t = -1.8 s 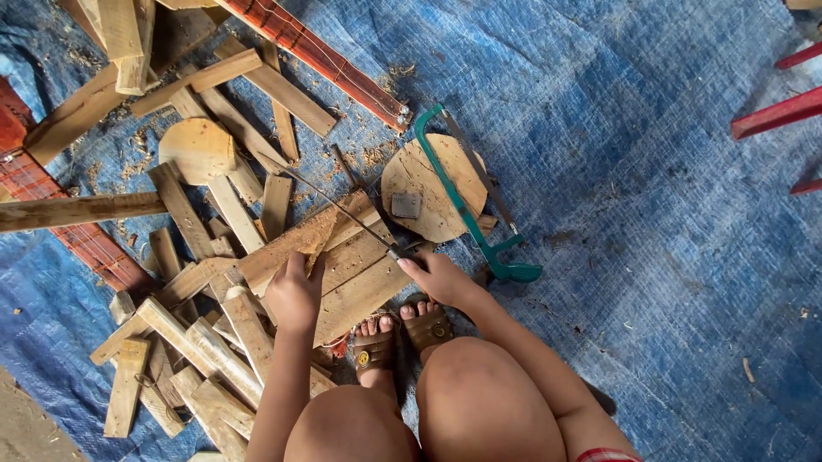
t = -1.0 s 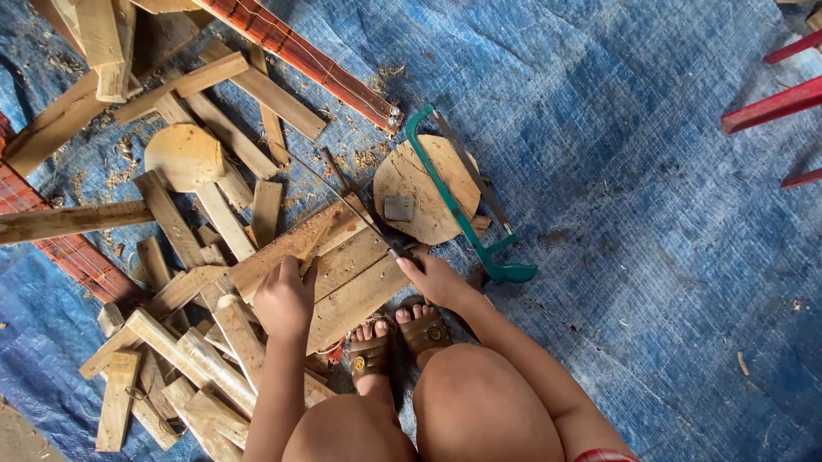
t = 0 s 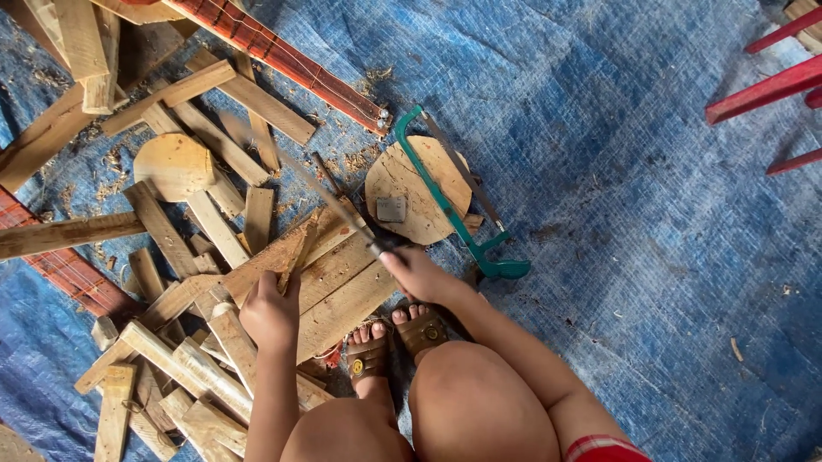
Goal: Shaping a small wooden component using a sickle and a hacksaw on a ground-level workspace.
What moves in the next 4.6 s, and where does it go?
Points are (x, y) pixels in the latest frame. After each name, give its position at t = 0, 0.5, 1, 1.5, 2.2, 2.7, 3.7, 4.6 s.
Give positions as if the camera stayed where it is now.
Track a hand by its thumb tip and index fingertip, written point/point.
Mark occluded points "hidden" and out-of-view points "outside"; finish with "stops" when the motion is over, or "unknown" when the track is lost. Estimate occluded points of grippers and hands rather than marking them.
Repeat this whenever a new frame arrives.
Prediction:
curved sickle with dark handle: (353, 221) (352, 231) (341, 253) (342, 254) (361, 244) (359, 246) (381, 247) (376, 222)
flat yellowish octagonal wooden piece: (299, 253) (288, 260) (294, 265) (296, 265) (313, 267) (313, 263) (298, 271) (308, 267)
left hand: (294, 273)/(278, 283) (286, 282)/(272, 292) (289, 280)/(271, 288) (293, 279)/(274, 287) (319, 284)/(301, 291) (318, 287)/(303, 288) (297, 286)/(296, 294) (310, 287)/(293, 286)
right hand: (384, 255)/(392, 280) (387, 266)/(394, 290) (381, 279)/(388, 294) (383, 279)/(390, 293) (394, 273)/(410, 305) (390, 269)/(405, 301) (409, 278)/(425, 310) (398, 260)/(407, 299)

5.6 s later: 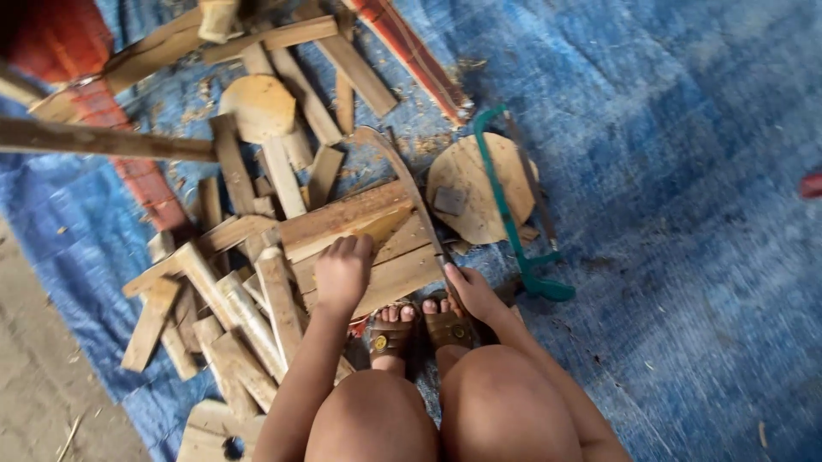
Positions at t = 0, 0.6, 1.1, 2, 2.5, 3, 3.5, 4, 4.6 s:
curved sickle with dark handle: (428, 226) (422, 221) (426, 222) (431, 222) (494, 198) (428, 227) (434, 206) (432, 219) (425, 214)
flat yellowish octagonal wooden piece: (380, 228) (374, 226) (375, 226) (384, 224) (377, 228) (367, 217) stops
left hand: (372, 249)/(365, 251) (373, 248)/(355, 249) (378, 248)/(357, 249) (378, 248)/(364, 248) (380, 241)/(359, 245) (370, 231)/(349, 235) (373, 225)/(354, 235) (366, 232)/(349, 233) (374, 228)/(355, 234)
right hand: (448, 264)/(449, 292) (448, 263)/(447, 287) (452, 264)/(450, 286) (457, 264)/(455, 287) (500, 251)/(484, 287) (453, 263)/(451, 288) (454, 242)/(459, 284) (454, 251)/(450, 282) (444, 247)/(450, 288)

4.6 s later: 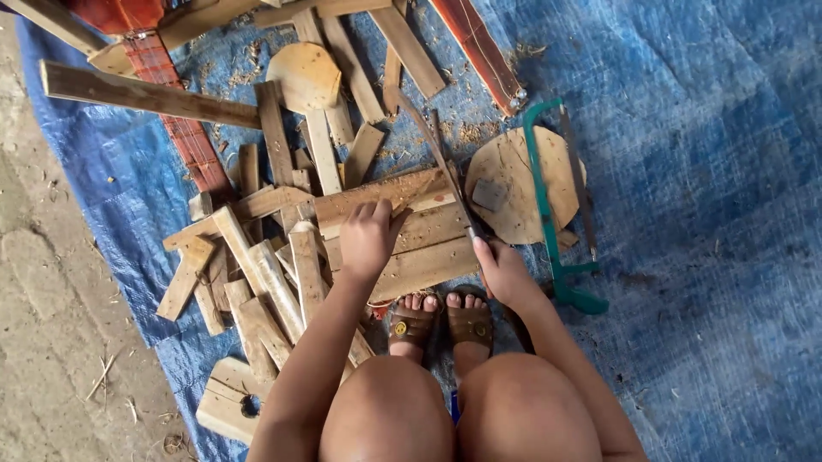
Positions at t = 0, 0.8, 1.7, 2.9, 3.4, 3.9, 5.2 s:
curved sickle with dark handle: (460, 203) (482, 186) (464, 212) (458, 223) (466, 221) (486, 218) (490, 222)
flat yellowish octagonal wooden piece: (405, 199) (409, 197) (409, 205) (394, 225) (407, 243) (419, 247) (427, 245)
left hand: (406, 214)/(386, 218) (405, 214)/(385, 217) (400, 223)/(389, 219) (389, 219)/(359, 224) (396, 225)/(372, 229) (417, 229)/(395, 229) (445, 264)/(415, 213)
right hand: (477, 239)/(480, 281) (495, 239)/(485, 263) (486, 243)/(476, 283) (484, 262)/(481, 290) (491, 261)/(488, 285) (502, 257)/(496, 282) (505, 261)/(510, 276)

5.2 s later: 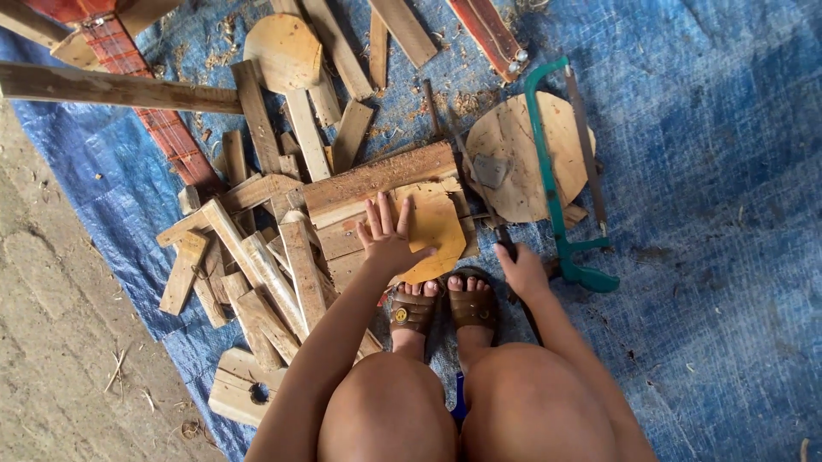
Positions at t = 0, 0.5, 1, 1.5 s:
curved sickle with dark handle: (485, 203) (480, 209) (474, 215) (484, 232)
right hand: (501, 245)/(507, 259) (495, 242)/(506, 252) (489, 245)/(506, 249) (499, 199)/(490, 172)

